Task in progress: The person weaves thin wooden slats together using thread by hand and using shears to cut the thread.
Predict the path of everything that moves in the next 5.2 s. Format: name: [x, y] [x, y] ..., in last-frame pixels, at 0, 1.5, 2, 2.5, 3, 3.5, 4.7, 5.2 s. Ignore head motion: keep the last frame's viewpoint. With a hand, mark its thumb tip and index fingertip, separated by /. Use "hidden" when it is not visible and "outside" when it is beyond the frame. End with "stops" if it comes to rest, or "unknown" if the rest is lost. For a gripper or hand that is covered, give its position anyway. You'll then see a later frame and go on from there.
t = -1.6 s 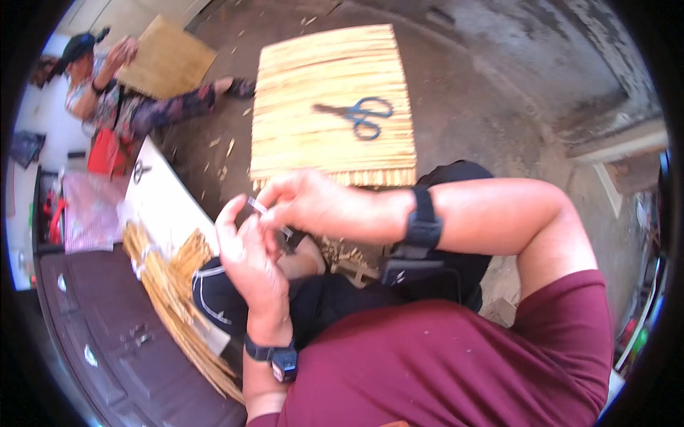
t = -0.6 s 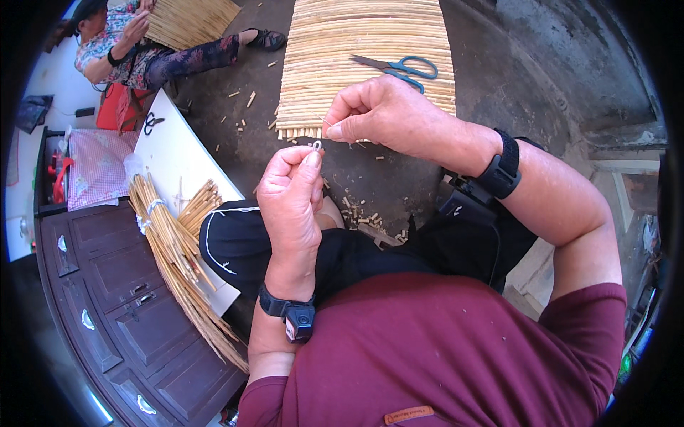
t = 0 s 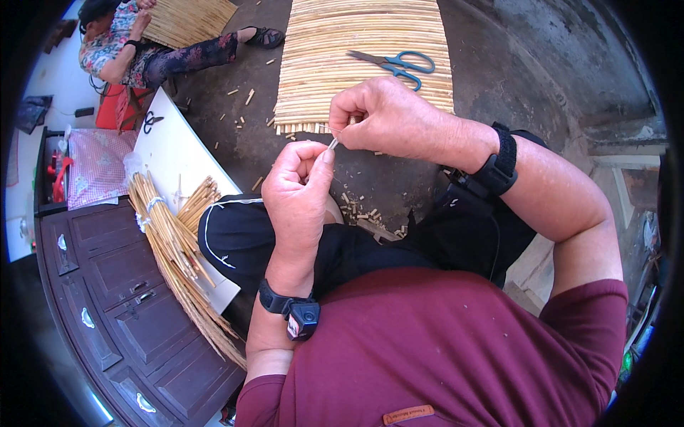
long white thread: [208, 219] [311, 234] [300, 256] [293, 263] [292, 280] [308, 265] [328, 270] [280, 218]
thin sewing needle: [338, 137] [472, 76] hidden hidden hidden hidden hidden hidden
left hand: [326, 148]/[323, 148] [225, 323]/[224, 320] [257, 176]/[243, 144] [161, 144]/[164, 144] [80, 244]/[80, 239] [153, 237]/[146, 226] [251, 250]/[255, 235] [218, 254]/[220, 246]
right hand: [344, 136]/[344, 135] [480, 57]/[482, 60] [419, 87]/[420, 82] [399, 116]/[400, 113] [409, 93]/[413, 90] [419, 92]/[423, 93] [396, 100]/[405, 103] [395, 102]/[403, 104]

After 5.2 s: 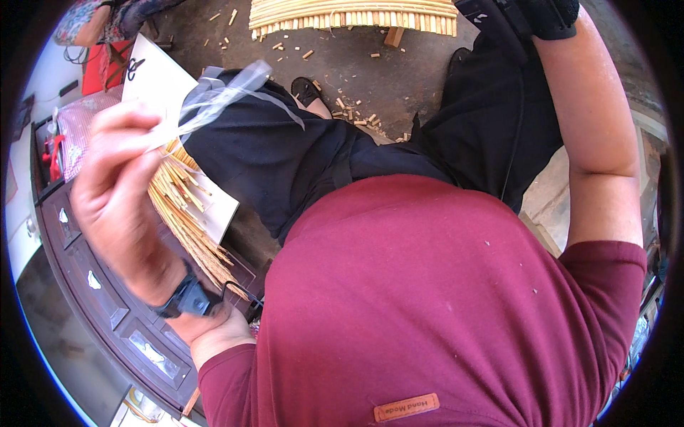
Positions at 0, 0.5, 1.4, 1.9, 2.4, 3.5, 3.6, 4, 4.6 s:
long white thread: [219, 98] [251, 52] [221, 51] [282, 68] [290, 28] [294, 37] [259, 61] [219, 92] [217, 72]
left hand: [155, 156]/[152, 144] [148, 15]/[158, 5] [137, 156]/[141, 158] [207, 156]/[193, 133] [137, 174]/[140, 178] [96, 266]/[91, 261] [75, 256]/[73, 248] [157, 134]/[159, 128] [106, 198]/[104, 193]

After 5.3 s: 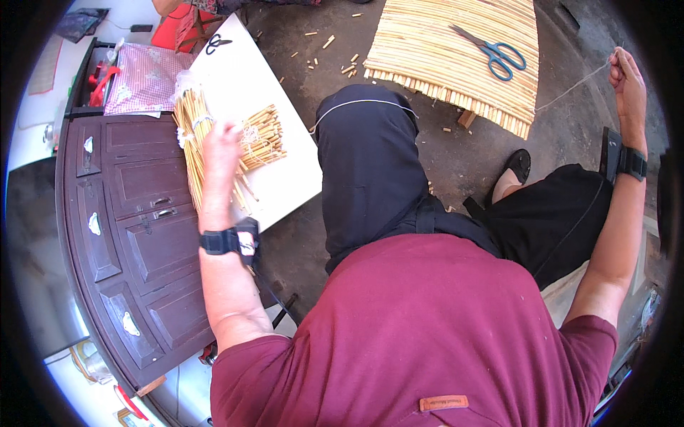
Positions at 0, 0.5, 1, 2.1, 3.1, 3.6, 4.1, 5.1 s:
long white thread: [358, 100] [361, 103] hidden [561, 56] [463, 16] outside [469, 74] [508, 74]
thin sewing needle: hidden hidden hidden hidden [467, 14] hidden hidden [480, 69]
left hand: [237, 129]/[236, 132] [308, 114]/[312, 99] [199, 153]/[196, 148] [444, 29]/[438, 32] [458, 13]/[455, 18] outside outside [521, 79]/[537, 57]
right hand: [620, 52]/[612, 46] [613, 43]/[602, 36] [609, 43]/[605, 49] unknown

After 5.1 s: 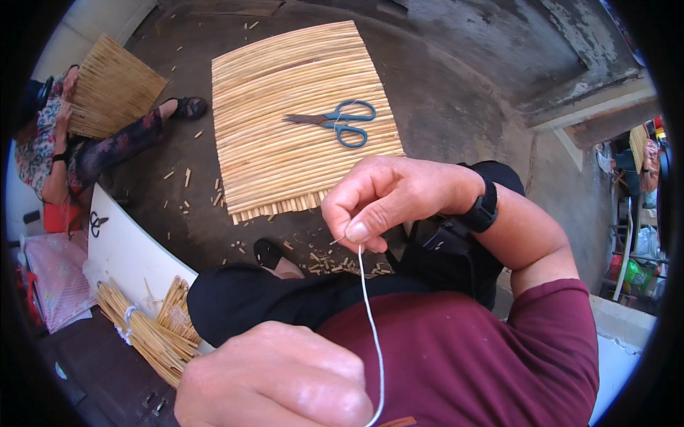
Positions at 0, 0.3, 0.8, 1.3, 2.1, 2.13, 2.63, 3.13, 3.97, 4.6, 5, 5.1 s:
long white thread: [370, 315] [354, 298] [351, 308] [353, 304] [335, 186] [336, 190] [336, 237] [321, 169] [323, 150] [321, 145] [325, 156] [324, 153]
thin sewing needle: [336, 241] [328, 236] [327, 235] [328, 236] hidden hidden hidden [317, 51] [302, 76] [293, 94] stops
left hand: outside outside outside [334, 413]/[345, 405] [292, 202]/[276, 204] [301, 223]/[281, 225] [203, 322]/[196, 317] [239, 142]/[238, 137] [278, 125]/[274, 124] [245, 109]/[247, 107] [252, 111]/[254, 109] [255, 113]/[256, 112]
right hand: [346, 239]/[362, 249] [340, 234]/[358, 244] [335, 237]/[354, 245] [338, 238]/[354, 242] [351, 133]/[351, 134] [355, 122]/[356, 123] [355, 82]/[353, 82] [313, 61]/[318, 61] [301, 67]/[301, 68] [299, 91]/[299, 88] [290, 92]/[290, 92] [287, 84]/[288, 83]

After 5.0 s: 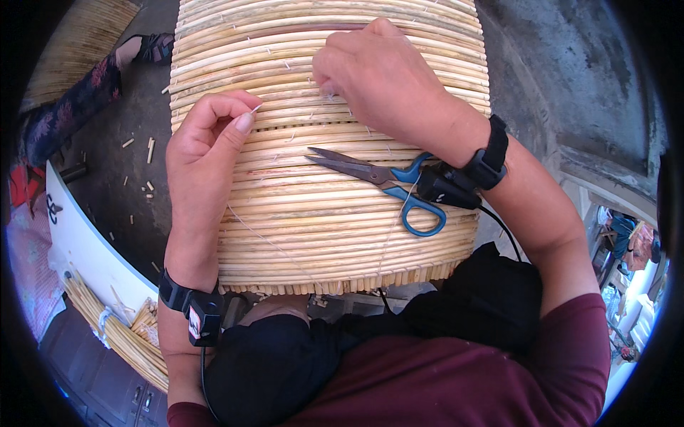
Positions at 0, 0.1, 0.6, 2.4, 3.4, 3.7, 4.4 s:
left hand: [247, 116]/[251, 112] [253, 120]/[255, 118] [265, 134]/[263, 132] [261, 137]/[262, 136] stops
right hand: [332, 79]/[331, 79] [331, 65]/[333, 63] [350, 65]/[347, 68] [373, 93]/[360, 94] [364, 79]/[350, 79] [362, 72]/[350, 74] [361, 74]/[360, 77]

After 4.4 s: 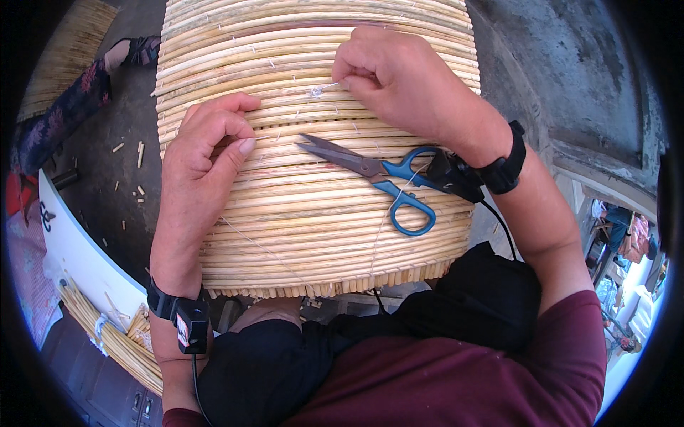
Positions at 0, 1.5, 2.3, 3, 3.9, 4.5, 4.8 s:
left hand: [248, 140]/[247, 138] [249, 142]/[248, 140] [249, 142]/[248, 140] [251, 144]/[249, 142] [249, 143]/[248, 141] [289, 136]/[288, 139] [286, 128]/[285, 134]
right hand: [348, 70]/[347, 74] [346, 67]/[337, 68] [353, 83]/[345, 86] [339, 111]/[332, 104] [346, 69]/[339, 73] [354, 68]/[345, 75] [347, 73]/[340, 77]

